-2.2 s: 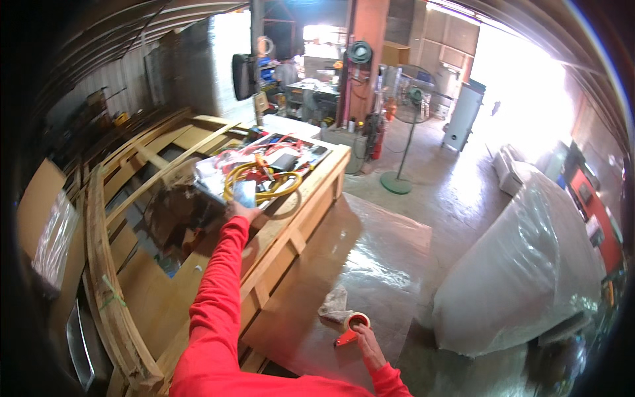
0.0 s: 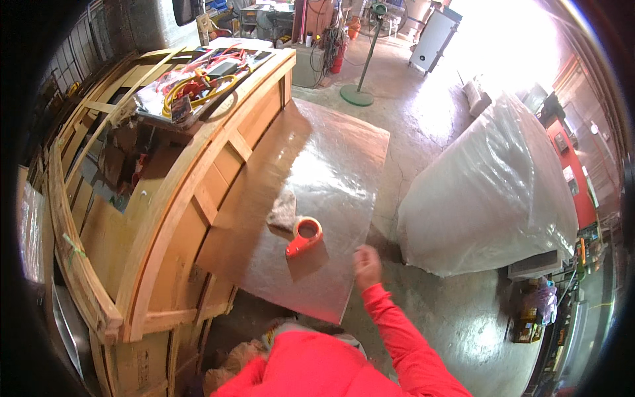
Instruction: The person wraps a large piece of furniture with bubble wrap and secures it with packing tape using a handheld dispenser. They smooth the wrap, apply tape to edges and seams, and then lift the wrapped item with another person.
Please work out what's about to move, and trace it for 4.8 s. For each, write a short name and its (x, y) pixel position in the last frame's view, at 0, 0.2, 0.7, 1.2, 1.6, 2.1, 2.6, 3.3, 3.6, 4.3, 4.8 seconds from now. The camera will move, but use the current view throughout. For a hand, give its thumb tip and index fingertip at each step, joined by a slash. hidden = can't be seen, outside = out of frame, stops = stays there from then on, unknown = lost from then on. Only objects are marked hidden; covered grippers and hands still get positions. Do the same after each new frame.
red tape dispenser: (302, 241) (302, 241) (305, 260) (354, 287) (417, 340) (466, 337) (529, 314) (552, 283) (548, 280) (549, 280) (539, 288)
roll of clear packing tape: (309, 229) (309, 229) (321, 250) hidden hidden hidden (525, 316) (551, 293) (559, 284) (556, 281) (543, 276)
left hand: (257, 334)/(261, 343) (242, 351)/(246, 359) (237, 284)/(238, 292) (266, 282)/(265, 288) (376, 298)/(372, 305) (455, 309)/(450, 313) (534, 281)/(530, 286) (535, 309)/(540, 285) (536, 307)/(545, 288) (532, 292)/(534, 278) (523, 283)/(516, 282)
right hand: (363, 252)/(361, 247) (317, 259)/(316, 242) (322, 270)/(316, 253) (342, 302)/(363, 278) (388, 346)/(418, 327) (435, 348)/(462, 333) (507, 337)/(508, 319) (537, 313)/(534, 295) (534, 309)/(529, 291) (535, 303)/(527, 286) (513, 308)/(532, 288)

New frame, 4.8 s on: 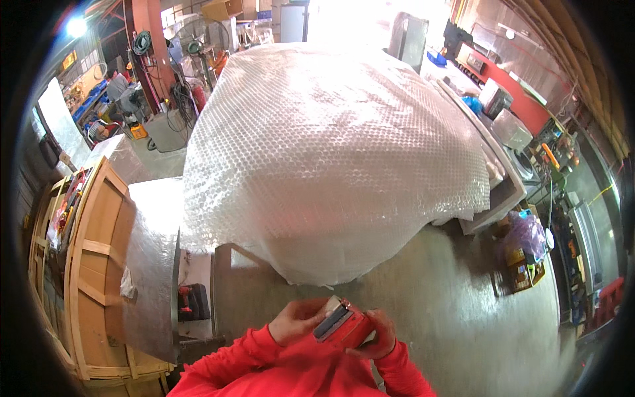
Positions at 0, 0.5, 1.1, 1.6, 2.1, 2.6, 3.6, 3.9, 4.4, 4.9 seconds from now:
red tape dispenser: (346, 327) (340, 321) (351, 353) (334, 344) (317, 339) (319, 341) (327, 348) (328, 350) (330, 354) (409, 292)
roll of clear packing tape: (330, 310) (333, 298) (333, 331) (323, 327) (306, 325) (307, 329) (310, 335) (313, 337) (315, 340) (391, 325)
left hand: (329, 314)/(337, 305) (332, 323)/(337, 301) (320, 317)/(339, 322) (319, 297)/(314, 313) (314, 296)/(315, 308) (311, 301)/(319, 310) (318, 299)/(320, 311) (318, 300)/(320, 313) (316, 302)/(318, 310) (352, 347)/(359, 316)
right hand: (340, 349)/(365, 314) (341, 339)/(359, 312) (337, 350)/(341, 319) (334, 348)/(341, 334) (324, 357)/(327, 337) (323, 360)/(327, 336) (324, 359)/(322, 336) (324, 357)/(323, 334) (326, 360)/(330, 338) (414, 331)/(390, 304)

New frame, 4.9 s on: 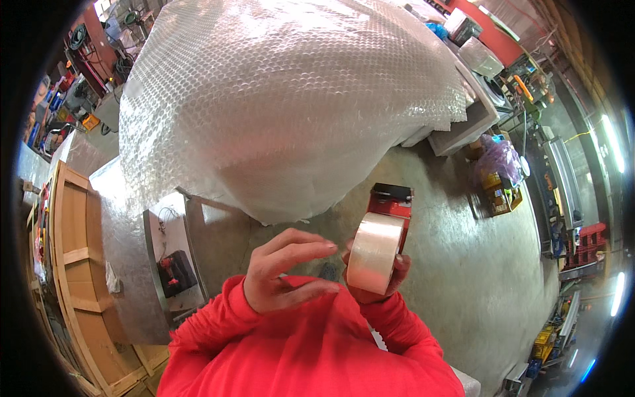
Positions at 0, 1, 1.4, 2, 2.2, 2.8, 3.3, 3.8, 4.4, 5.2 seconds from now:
red tape dispenser: (389, 213) (358, 233) (231, 279) (145, 278) (134, 283) (139, 281) stops
roll of clear packing tape: (375, 253) (327, 258) (241, 302) (172, 344) (145, 343) (137, 320) (147, 325) (136, 317) (127, 322) (143, 337)
left hand: (334, 287)/(335, 248) (315, 267)/(301, 230) (240, 316)/(226, 299) (169, 348)/(166, 338) (143, 352)/(146, 336) (135, 335)/(142, 318) (159, 354)/(156, 329) (140, 346)/(147, 316) (128, 342)/(134, 325) (141, 353)/(147, 344)
right hand: (401, 258)/(370, 230) (335, 280)/(343, 232) (247, 304)/(239, 281) (160, 286)/(145, 271) (145, 284)/(134, 274) (148, 315)/(144, 300) (150, 348)/(153, 331) (145, 324)/(144, 314) (144, 342)/(134, 331) (161, 355)/(153, 348)

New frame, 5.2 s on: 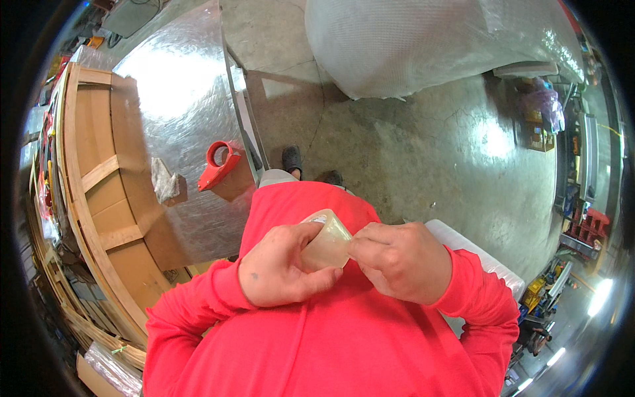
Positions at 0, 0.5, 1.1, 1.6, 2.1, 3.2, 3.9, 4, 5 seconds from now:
roll of clear packing tape: (323, 243) (323, 238) (322, 234) (324, 235) (323, 233) (323, 223) (269, 182) (266, 181) (196, 196)
left hand: (336, 275)/(335, 254) (336, 270)/(336, 250) (336, 262)/(336, 243) (336, 264)/(340, 244) (334, 261)/(337, 243) (330, 262)/(336, 219) (258, 175)/(259, 174) (253, 175)/(255, 175) (186, 203)/(194, 202)
right hand: (368, 260)/(356, 254) (373, 258)/(361, 250) (371, 253)/(365, 245) (360, 249)/(363, 242) (360, 248)/(354, 237) (371, 214)/(375, 210) (271, 199)/(265, 165) (270, 202)/(261, 167) (222, 176)/(219, 168)

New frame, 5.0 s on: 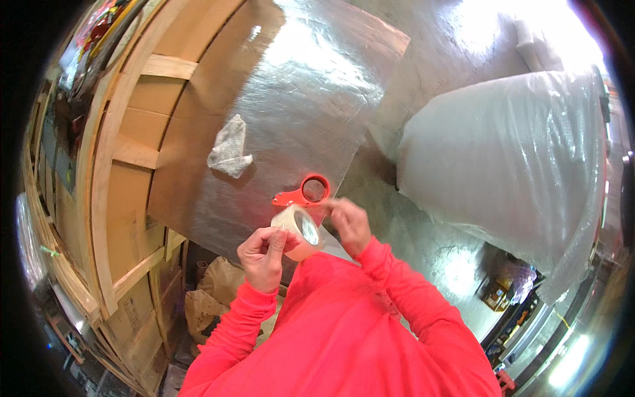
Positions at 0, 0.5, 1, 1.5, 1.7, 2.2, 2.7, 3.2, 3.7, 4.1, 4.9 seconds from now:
red tape dispenser: (303, 195) (340, 221) (390, 308) (375, 348) (374, 347) (377, 352) (367, 360) (373, 355) (375, 355) (375, 353) (409, 348)
roll of clear packing tape: (298, 232) (326, 285) (374, 338) (370, 342) (375, 341) (378, 339) (377, 349) (388, 349) hidden hidden hidden
left hand: (283, 231)/(288, 233) (311, 269)/(313, 270) (379, 320)/(376, 322) (367, 322)/(367, 326) (370, 322)/(370, 325) (389, 371)/(394, 368) (390, 376)/(391, 374) (393, 348)/(390, 342) (385, 346)/(388, 338) (394, 341)/(393, 336) (460, 344)/(457, 337)
right hand: (319, 222)/(315, 207) (340, 234)/(352, 219) (383, 320)/(400, 309) (362, 359)/(392, 346) (359, 359)/(391, 344) (357, 360)/(394, 350) (356, 367)/(391, 361) (357, 365)/(387, 366) (357, 362)/(391, 364) (358, 363)/(391, 359) (391, 353)/(427, 352)

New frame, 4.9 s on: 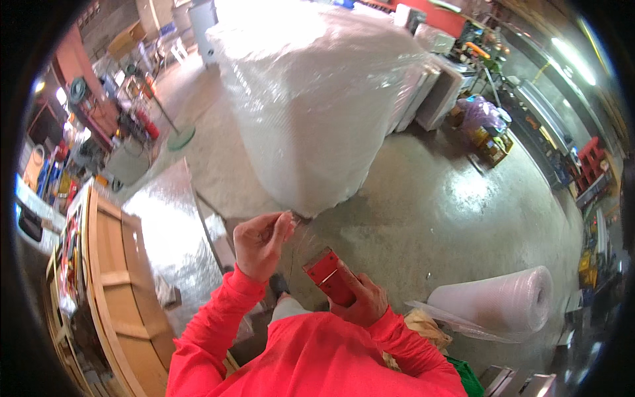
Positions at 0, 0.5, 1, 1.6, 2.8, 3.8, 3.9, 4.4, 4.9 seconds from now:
red tape dispenser: (332, 278) (400, 116) (353, 95) (358, 116) (396, 178) (384, 92) (377, 84) (326, 43) (239, 37)
roll of clear packing tape: hidden hidden hidden hidden (406, 194) (394, 98) (386, 90) (331, 48) (250, 42)
left hand: (285, 216)/(290, 218) (375, 38)/(366, 47) (347, 49)/(341, 43) (354, 88)/(357, 78) (328, 147)/(330, 130) (314, 22)/(295, 29) (300, 16)/(283, 21) (303, 24)/(282, 26) (306, 18)/(293, 25)
right hand: (334, 300)/(342, 260) (389, 135)/(415, 102) (349, 107)/(362, 87) (353, 120)/(353, 108) (399, 183)/(397, 175) (390, 93)/(381, 91) (382, 86)/(374, 82) (328, 47)/(323, 41) (246, 34)/(240, 41)

